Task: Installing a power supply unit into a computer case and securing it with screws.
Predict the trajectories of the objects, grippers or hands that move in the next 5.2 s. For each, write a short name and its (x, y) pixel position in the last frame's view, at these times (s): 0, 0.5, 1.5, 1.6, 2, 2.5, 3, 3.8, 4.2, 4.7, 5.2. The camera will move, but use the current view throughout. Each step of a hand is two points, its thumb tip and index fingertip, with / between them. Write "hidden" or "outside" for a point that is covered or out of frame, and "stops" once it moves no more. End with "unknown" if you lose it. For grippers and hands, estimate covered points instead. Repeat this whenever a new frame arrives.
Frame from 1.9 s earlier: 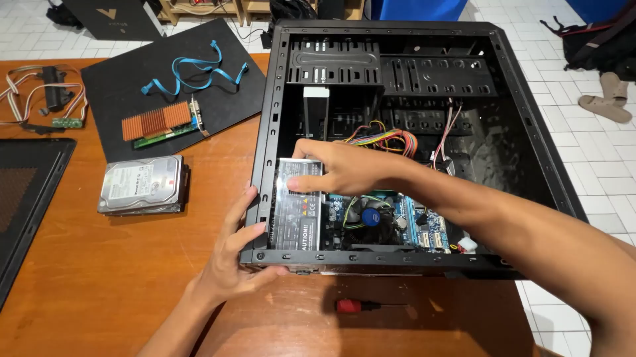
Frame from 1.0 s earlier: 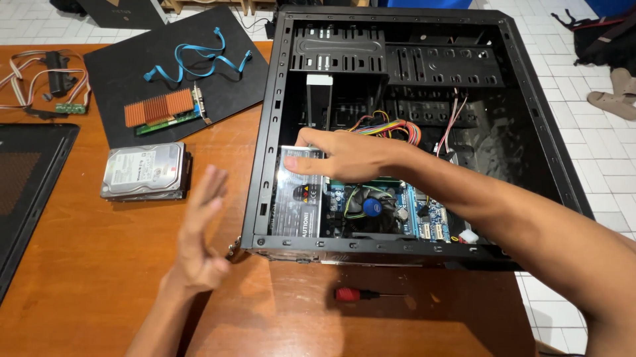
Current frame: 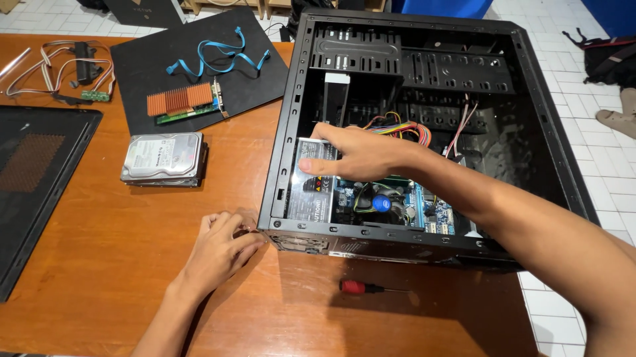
small silver screw: hidden (247, 241) (323, 254) (324, 251) (330, 246) (329, 247) (329, 245) (329, 243) hidden hidden hidden
left hand: (257, 244)/(259, 242) (251, 241)/(255, 241) (324, 257)/(313, 256) (328, 255)/(315, 254) (333, 250)/(322, 250) (330, 249)/(319, 251) (332, 245)/(321, 247) (334, 243)/(319, 245) (332, 244)/(324, 246) (325, 245)/(323, 244) (323, 245)/(321, 243)
right hand: (302, 166)/(316, 157) (306, 177)/(315, 157) (309, 178)/(313, 156) (309, 179)/(313, 157) (310, 180)/(315, 158) (309, 180)/(313, 158) (310, 178)/(315, 157) (311, 177)/(314, 157) (311, 176)/(315, 158) (312, 175)/(314, 155) (313, 170)/(315, 154)

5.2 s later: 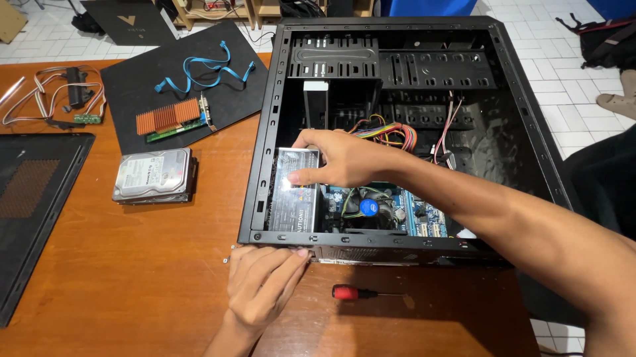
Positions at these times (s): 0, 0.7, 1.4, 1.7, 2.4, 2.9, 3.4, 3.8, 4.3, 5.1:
red-handled screwdriver: (362, 293) (362, 293) (362, 293) (362, 293) (362, 293) (362, 293) (362, 293) (362, 293) (363, 305) (365, 329)
small silver screw: hidden hidden hidden hidden hidden hidden (303, 258) (286, 272) (300, 301) (313, 320)
left hand: (304, 256)/(302, 255) (305, 254)/(301, 253) (305, 251)/(305, 253) (305, 254)/(304, 253) (308, 254)/(306, 253) (304, 254)/(312, 252) (297, 257)/(304, 260) (283, 272)/(281, 276) (301, 306)/(304, 290) (312, 310)/(314, 304)
right hand: (293, 181)/(296, 163) (293, 180)/(297, 164) (290, 176)/(295, 163) (293, 176)/(296, 163) (293, 176)/(295, 164) (292, 177)/(295, 166) (291, 173)/(293, 164) (294, 168)/(293, 139) (331, 311)/(333, 301) (377, 332)/(401, 324)

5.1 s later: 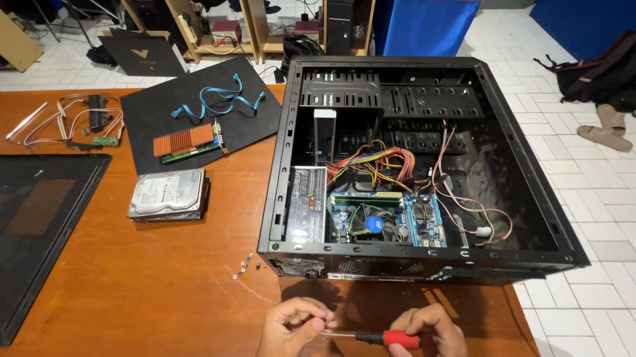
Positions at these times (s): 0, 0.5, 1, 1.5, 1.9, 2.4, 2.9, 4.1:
red-handled screwdriver: (376, 338) (371, 333) (365, 331) (372, 327) (396, 322) (378, 322) (370, 318) (344, 318)
small silver screw: (324, 332) (320, 313) (319, 314) (323, 305) (352, 294) (329, 291) (322, 283) (319, 263)
left hand: (323, 322)/(324, 316) (317, 318)/(319, 308) (317, 320)/(320, 307) (318, 320)/(321, 286) (310, 193)/(311, 175) (340, 181)/(339, 159) (331, 198)/(342, 176) (329, 195)/(340, 176)
right hand: (386, 341)/(410, 333) (370, 338)/(392, 337) (370, 331)/(368, 329) (380, 327)/(377, 326) (406, 325)/(400, 322) (381, 326)/(384, 323) (369, 324)/(376, 318) (334, 314)/(345, 321)

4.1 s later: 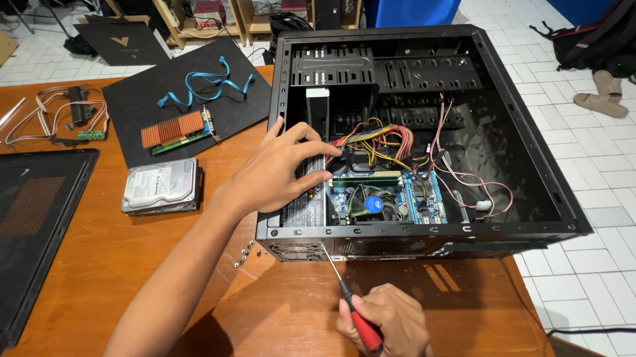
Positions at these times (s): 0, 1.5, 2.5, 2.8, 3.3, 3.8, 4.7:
red-handled screwdriver: (351, 299) (360, 291) (355, 296) (339, 302) (345, 303) (336, 298) (332, 291)
left hand: (329, 176)/(339, 156) (320, 209)/(341, 142) (322, 208)/(339, 144) (324, 207)/(339, 143) (325, 208)/(341, 144) (325, 208)/(341, 145) (332, 199)/(342, 155)
right hand: (340, 296)/(352, 302) (357, 295)/(377, 305) (354, 297)/(367, 274) (320, 326)/(333, 330) (337, 313)/(352, 308) (312, 325)/(332, 300) (327, 298)/(322, 298)

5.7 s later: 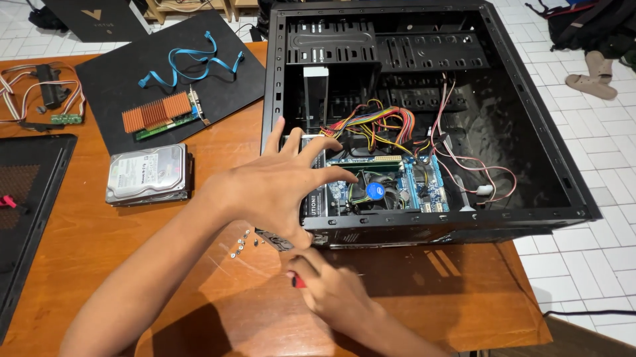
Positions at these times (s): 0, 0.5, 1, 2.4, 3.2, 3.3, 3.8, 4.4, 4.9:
red-handled screwdriver: (298, 281) (335, 305) (330, 318) (335, 308) (336, 309) (335, 310) (336, 309) (373, 296) (361, 283)
small silver screw: hidden (318, 286) (335, 275) (339, 280) (339, 279) (338, 279) (340, 279) (343, 284) hidden
left hand: (307, 248)/(355, 182) (346, 186)/(349, 154) (346, 168)/(347, 149) (316, 271)/(339, 193) (316, 266)/(326, 205) (316, 266)/(328, 205) (319, 263)/(329, 206) (312, 245)/(328, 208) (311, 243)/(330, 206)
right hand: (305, 281)/(292, 267) (321, 284)/(316, 289) (339, 271)/(328, 280) (340, 278)/(334, 284) (340, 277)/(333, 283) (341, 276)/(334, 283) (341, 276)/(334, 283) (345, 285)/(344, 280) (359, 289)/(357, 285)

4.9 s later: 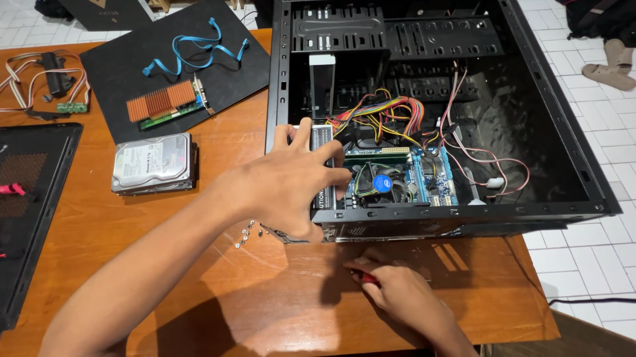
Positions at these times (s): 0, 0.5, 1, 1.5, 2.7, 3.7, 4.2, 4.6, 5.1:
red-handled screwdriver: (367, 277) (382, 285) (389, 301) (387, 295) (398, 268) (415, 285) stops
small silver screw: hidden hidden hidden hidden hidden hidden (337, 247) (330, 231) (329, 231)
right hand: (364, 282)/(363, 278) (381, 298)/(387, 274) (382, 311)/(393, 295) (380, 306)/(392, 289) (381, 281)/(388, 260) (354, 276)/(351, 265) (335, 255)/(343, 243) (339, 236)/(335, 231) (345, 235)/(334, 231)

